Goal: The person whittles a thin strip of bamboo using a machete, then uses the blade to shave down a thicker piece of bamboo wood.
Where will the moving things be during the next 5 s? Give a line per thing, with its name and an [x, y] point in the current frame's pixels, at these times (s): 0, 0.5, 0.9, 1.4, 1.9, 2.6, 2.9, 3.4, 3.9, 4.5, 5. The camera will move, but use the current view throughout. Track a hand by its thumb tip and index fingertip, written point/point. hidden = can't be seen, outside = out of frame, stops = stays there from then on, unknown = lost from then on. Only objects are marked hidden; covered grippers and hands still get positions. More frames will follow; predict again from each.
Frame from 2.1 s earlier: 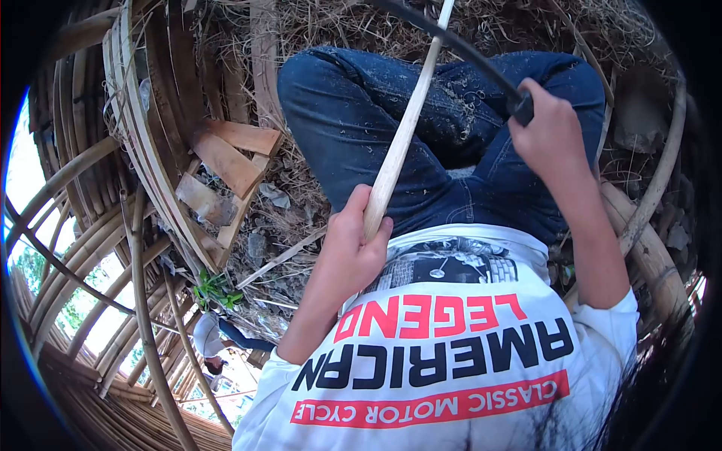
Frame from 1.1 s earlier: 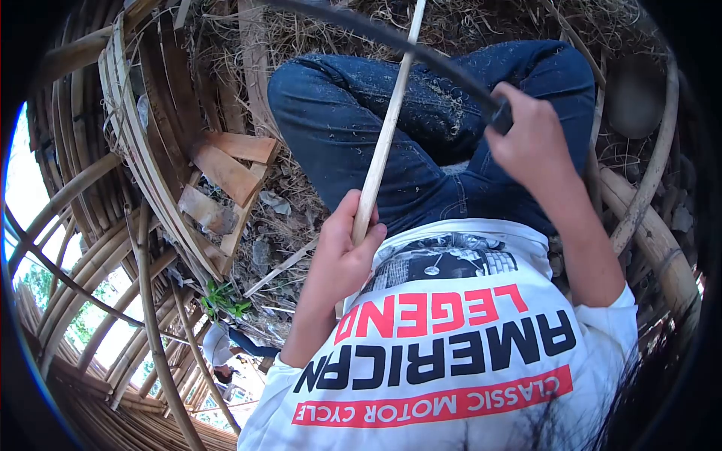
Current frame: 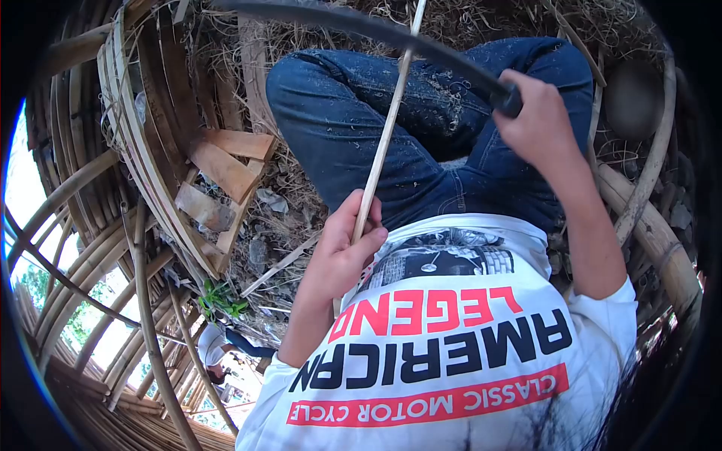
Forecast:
machete with black handle: [389, 35] [431, 21] [379, 45] [414, 29] [432, 23] [357, 105] [426, 25] [410, 28] [397, 36] [343, 117] [354, 79]
left hand: [389, 230]/[378, 217] [388, 229]/[377, 217] [391, 228]/[385, 215] [394, 226]/[387, 215] [393, 227]/[386, 216] [398, 224]/[391, 213] [396, 225]/[387, 215] [398, 223]/[389, 213] [397, 226]/[392, 214] [392, 227]/[386, 217] [390, 239]/[382, 216]
right hand: [499, 102]/[500, 87] [496, 85]/[496, 71] [492, 102]/[495, 87] [489, 89]/[488, 71] [501, 78]/[501, 55] [467, 153]/[464, 131] [491, 77]/[490, 52] [481, 95]/[482, 72] [474, 108]/[473, 86] [455, 146]/[451, 122] [467, 110]/[464, 86]

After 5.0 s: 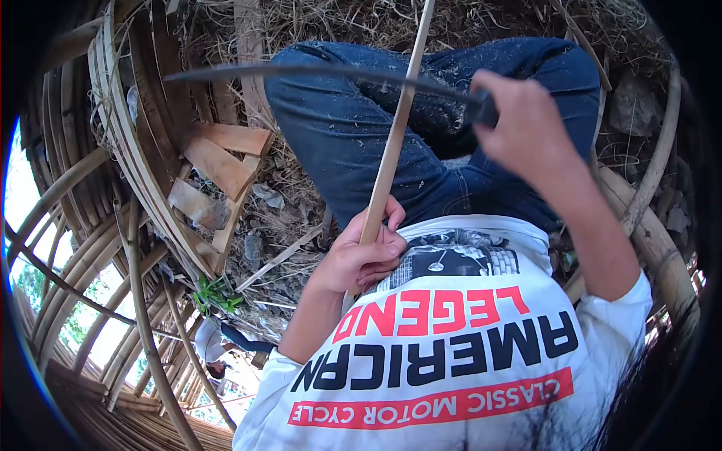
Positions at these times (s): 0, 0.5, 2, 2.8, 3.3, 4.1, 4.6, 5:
machete with black handle: [361, 74] [427, 19] [393, 15] [358, 99] [361, 102] [336, 117] [353, 151] [420, 83]
thin bamboo strip: [396, 133] [390, 134] [404, 117] [396, 122] [405, 143] [411, 150] [402, 135] [405, 144]
left hand: [398, 245]/[389, 220] [395, 241]/[386, 215] [400, 255]/[393, 215] [403, 248]/[388, 220] [412, 258]/[396, 232] [402, 246]/[390, 236] [386, 244]/[378, 228] [379, 270]/[372, 252]
right hand: [479, 112]/[476, 87] [495, 68]/[494, 46] [488, 75]/[489, 54] [470, 151]/[473, 124] [475, 161]/[482, 136] [457, 177]/[465, 163] [470, 195]/[480, 172] [528, 141]/[534, 136]

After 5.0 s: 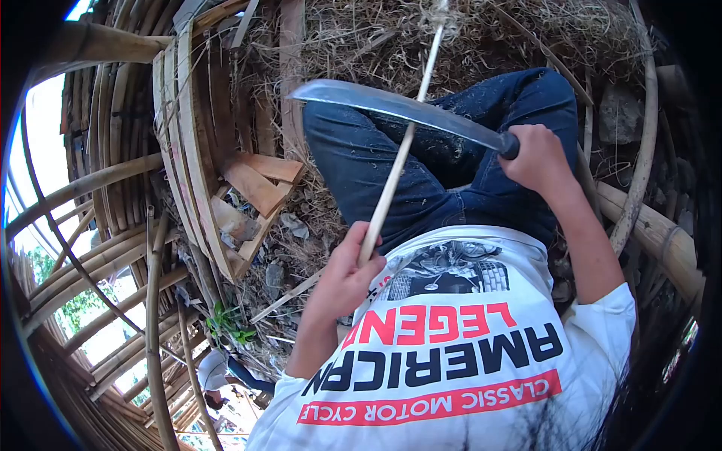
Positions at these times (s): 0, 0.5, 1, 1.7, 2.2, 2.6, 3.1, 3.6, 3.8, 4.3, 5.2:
machete with black handle: [417, 113] [375, 137] [372, 110] [370, 82] [367, 92] [402, 36] [413, 31] [406, 18] [375, 75] [375, 101] [422, 30]
thin bamboo strip: [404, 152] [397, 159] [399, 149] [399, 144] [400, 145] [402, 142] [410, 147] [401, 135] [403, 129] [397, 133] [407, 127]
left hand: [383, 257]/[378, 240] [384, 246]/[376, 232] [386, 243]/[375, 236] [381, 241]/[378, 223] [382, 243]/[379, 228] [384, 248]/[382, 234] [384, 262]/[383, 245] [379, 251]/[375, 234] [376, 248]/[368, 230] [379, 235]/[363, 225] [375, 252]/[358, 239]
right hand: [506, 149]/[511, 145] [469, 163]/[480, 158] [464, 141]/[472, 133] [454, 127]/[462, 123] [457, 123]/[467, 117] [472, 84]/[480, 79] [485, 63]/[489, 58] [471, 69]/[480, 65] [462, 115]/[468, 109] [461, 146]/[469, 139] [481, 80]/[486, 75]

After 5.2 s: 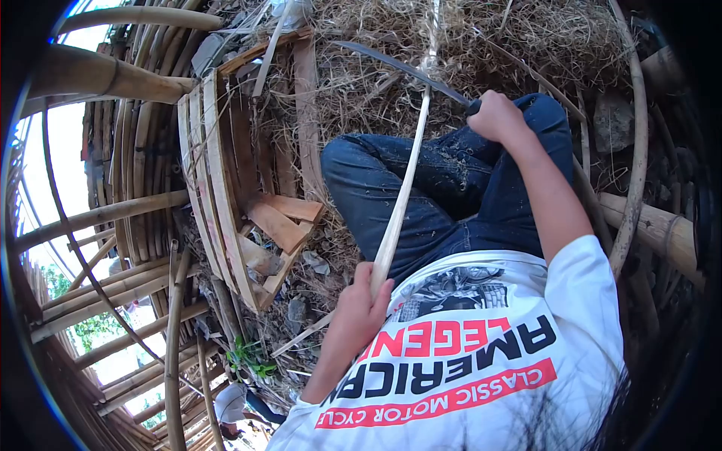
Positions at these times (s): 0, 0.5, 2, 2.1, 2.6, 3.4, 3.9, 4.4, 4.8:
machete with black handle: [420, 76] [396, 121] [388, 110] [383, 104] [379, 104] [397, 74] [378, 111] [374, 139] [417, 76]
thin bamboo strip: [412, 167] [401, 162] [407, 164] [404, 162] [408, 164] [394, 163] [401, 159] [400, 163] [414, 156]
left hand: [390, 279]/[374, 269] [383, 261]/[374, 260] [403, 284]/[385, 270] [407, 282]/[389, 268] [407, 282]/[391, 267] [384, 292]/[369, 273] [389, 265]/[380, 263] [383, 251]/[378, 257] [401, 234]/[396, 239]
right hand: [475, 115]/[480, 109] [450, 178]/[466, 175] [436, 136]/[474, 145] [433, 136]/[474, 145] [421, 142]/[458, 146] [451, 100]/[488, 108] [432, 142]/[470, 138] [433, 153]/[470, 142] [459, 109]/[491, 122]

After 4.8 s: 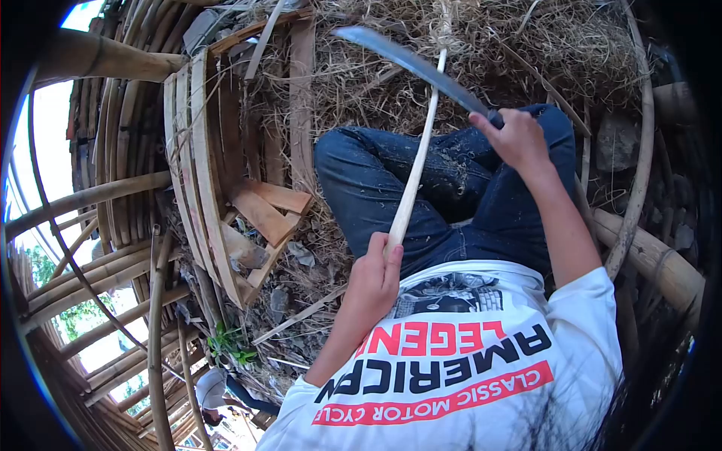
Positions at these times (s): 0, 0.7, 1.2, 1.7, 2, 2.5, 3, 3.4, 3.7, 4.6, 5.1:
machete with black handle: [429, 73] [374, 193] [383, 141] [392, 110] [372, 116] [389, 103] [405, 109] [411, 99] [434, 73] [392, 161] [384, 164]
thin bamboo strip: [420, 161] [416, 162] [412, 174] [408, 169] [405, 170] [404, 172] [405, 170] [414, 168] [413, 170] [418, 164] [413, 187]
left hand: [400, 244]/[394, 247] [396, 260]/[399, 264] [395, 270]/[397, 274] [385, 273]/[386, 276] [385, 268]/[386, 271] [385, 266]/[388, 271] [386, 262]/[390, 266] [394, 259]/[398, 267] [392, 256]/[399, 265] [411, 267]/[396, 259] [413, 278]/[398, 267]
right hand: [471, 115]/[501, 130] [434, 226]/[474, 217] [440, 168]/[480, 172] [442, 136]/[482, 138] [420, 140]/[464, 139] [436, 125]/[477, 125] [446, 146]/[485, 146] [455, 138]/[489, 138] [459, 121]/[492, 124] [452, 205]/[468, 194] [462, 187]/[471, 178]

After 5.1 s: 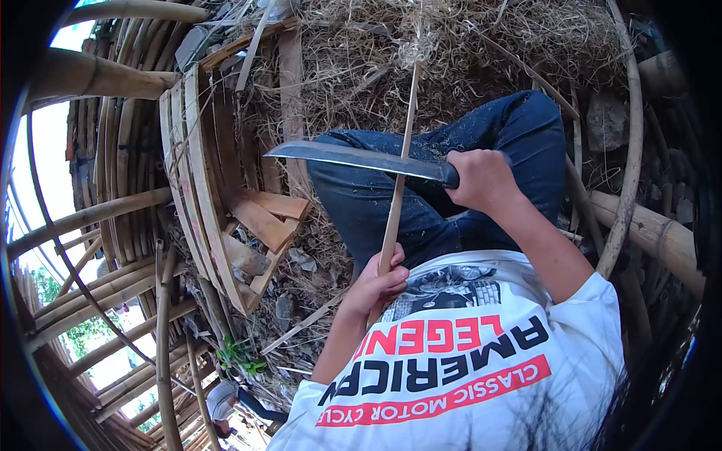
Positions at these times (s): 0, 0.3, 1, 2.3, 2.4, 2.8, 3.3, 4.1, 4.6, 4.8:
machete with black handle: [372, 161] [382, 132] [387, 91] [367, 135] [390, 64] [383, 90] [363, 131] [394, 83] [394, 89] [371, 125]
left hand: [407, 269]/[393, 260] [411, 274]/[391, 262] [407, 284]/[385, 266] [403, 291]/[382, 277] [401, 298]/[379, 282] [402, 289]/[380, 276] [401, 277]/[385, 269] [395, 284]/[380, 280] [391, 286]/[377, 282] [391, 284]/[374, 279]
right hand: [451, 177]/[459, 168] [460, 153]/[468, 145] [461, 118]/[468, 110] [454, 140]/[457, 126] [464, 102]/[469, 94] [459, 127]/[465, 119] [443, 169]/[447, 161] [456, 125]/[464, 123] [467, 124]/[473, 123] [452, 141]/[462, 138]

